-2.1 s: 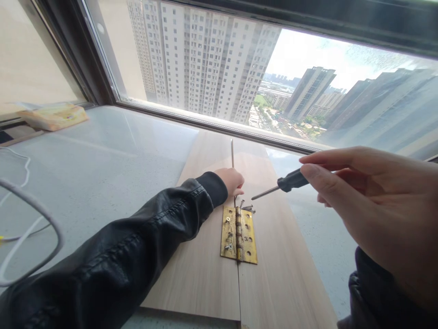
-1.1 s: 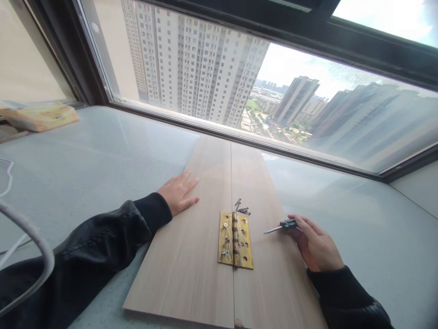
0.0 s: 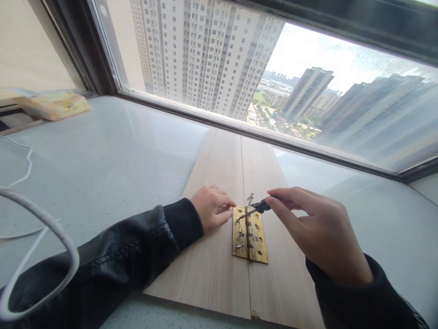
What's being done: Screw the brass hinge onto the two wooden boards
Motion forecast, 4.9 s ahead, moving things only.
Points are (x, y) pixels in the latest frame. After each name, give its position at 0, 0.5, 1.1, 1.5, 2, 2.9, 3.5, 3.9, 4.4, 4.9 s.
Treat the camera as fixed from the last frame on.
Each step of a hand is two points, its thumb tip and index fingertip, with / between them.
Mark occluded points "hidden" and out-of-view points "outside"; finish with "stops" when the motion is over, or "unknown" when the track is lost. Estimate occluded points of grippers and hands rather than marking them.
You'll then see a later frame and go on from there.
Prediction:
left hand: (233, 214)/(236, 209) (232, 212)/(235, 210) (236, 210)/(239, 207) (258, 209)/(263, 206) (262, 213)/(264, 203) (261, 214)/(266, 208) (267, 223)/(264, 205) (267, 217)/(264, 208) stops
right hand: (270, 201)/(268, 197) (265, 195)/(272, 203) (257, 196)/(263, 205) (255, 195)/(259, 200) (259, 195)/(280, 217) (258, 198)/(280, 216) (256, 195)/(279, 219) (255, 196)/(281, 217) (258, 200)/(272, 213) (254, 200)/(274, 216)

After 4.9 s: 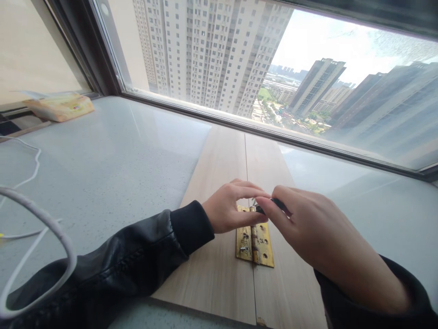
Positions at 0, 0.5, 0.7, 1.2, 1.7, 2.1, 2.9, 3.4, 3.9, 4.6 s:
left hand: (270, 220)/(271, 208) (270, 217)/(265, 203) (270, 220)/(271, 214) (272, 222)/(274, 210) (271, 217)/(268, 203) (269, 216)/(263, 207) (266, 214)/(265, 200) (268, 216)/(265, 203) (270, 215)/(267, 204) (268, 219)/(269, 212)
right hand: (258, 201)/(280, 218) (260, 194)/(286, 219) (263, 201)/(281, 220) (260, 201)/(287, 219) (258, 200)/(284, 218) (255, 199)/(280, 212) (262, 190)/(287, 213) (257, 192)/(286, 213) (253, 194)/(283, 216) (258, 202)/(277, 216)

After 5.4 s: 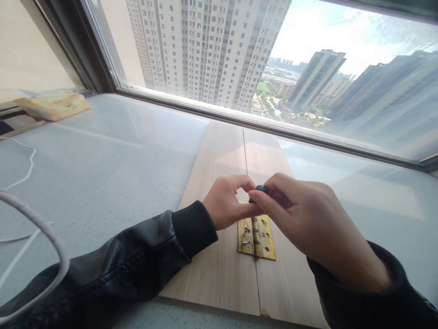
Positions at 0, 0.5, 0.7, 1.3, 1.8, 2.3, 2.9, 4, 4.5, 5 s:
black-handled screwdriver: (257, 194) (225, 169) stops
silver screw: hidden hidden hidden hidden (243, 216) (243, 215) (245, 215) (267, 195) (264, 195) (269, 194)
left hand: (270, 212)/(260, 201) (234, 165)/(227, 168) (235, 168)/(228, 169) (235, 170)/(228, 169) stops
right hand: (257, 191)/(276, 204) (246, 204)/(268, 225) (244, 207)/(258, 225) (244, 208)/(259, 222) (245, 206)/(261, 224) (244, 208)/(258, 225) (248, 213)/(251, 215) (270, 191)/(278, 200) (270, 194)/(265, 194) (275, 192)/(275, 193)

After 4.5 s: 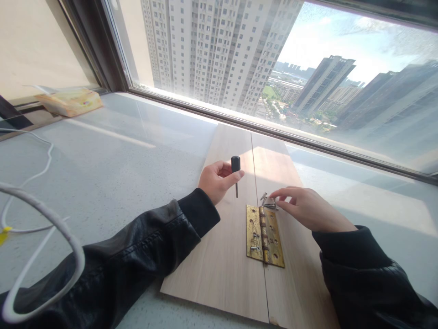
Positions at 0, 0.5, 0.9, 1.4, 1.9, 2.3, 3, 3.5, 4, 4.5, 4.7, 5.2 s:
silver screw: (271, 200) (276, 199) (284, 198) (273, 202) (279, 206) (273, 205) (267, 198) stops
right hand: (277, 200)/(272, 199) (282, 197)/(281, 198) (290, 199)/(288, 200) (278, 198)/(273, 201) (286, 207)/(287, 210) (276, 203)/(277, 207) (273, 201)/(276, 205) (266, 198)/(268, 203) (270, 199)/(270, 204) (270, 206)/(268, 201) (269, 205)/(269, 204) (265, 202)/(260, 198)

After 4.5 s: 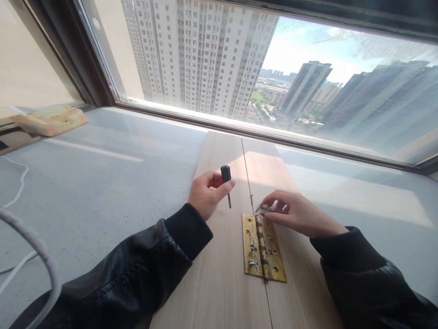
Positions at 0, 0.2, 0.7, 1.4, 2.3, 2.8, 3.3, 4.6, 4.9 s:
black-handled screwdriver: (227, 183) (227, 182) (227, 182) (228, 183) (276, 234) (278, 256) (275, 255) (283, 263) (278, 253)
left hand: (236, 181)/(230, 182) (237, 182)/(230, 181) (237, 182)/(229, 181) (237, 184)/(231, 181) (237, 189)/(238, 195) (237, 190)/(237, 194) (236, 190)/(236, 194) (311, 297)/(275, 259) (292, 273)/(289, 254)
right hand: (265, 213)/(263, 207) (264, 212)/(264, 210) (260, 209)/(255, 205) (270, 191)/(269, 188) (273, 241)/(270, 234) (282, 261)/(277, 270) (270, 262)/(284, 267) (267, 276)/(295, 273) (291, 270)/(272, 252)

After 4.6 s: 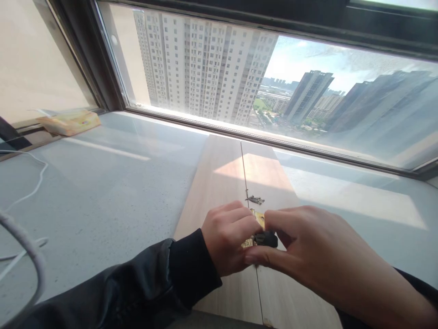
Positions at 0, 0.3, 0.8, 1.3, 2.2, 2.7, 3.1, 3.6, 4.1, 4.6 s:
black-handled screwdriver: (266, 239) (261, 229) (261, 234) (264, 232) (260, 237) (257, 228) (258, 237) (261, 237) (259, 228) (258, 238)
left hand: (284, 260)/(260, 237) (272, 245)/(272, 232) (267, 251)/(263, 227) (262, 242)/(268, 232) (267, 261)/(267, 234) (264, 245)/(268, 235) (265, 255)/(258, 230) (266, 253)/(270, 243) (268, 245)/(257, 232) (267, 259)/(262, 232)
right hand: (252, 248)/(276, 247) (268, 238)/(255, 227) (261, 239)/(276, 243) (265, 242)/(263, 241) (260, 245)/(263, 241) (260, 240)/(255, 230) (255, 246)/(269, 244) (263, 247)/(255, 240) (249, 234)/(270, 233) (256, 245)/(262, 241)

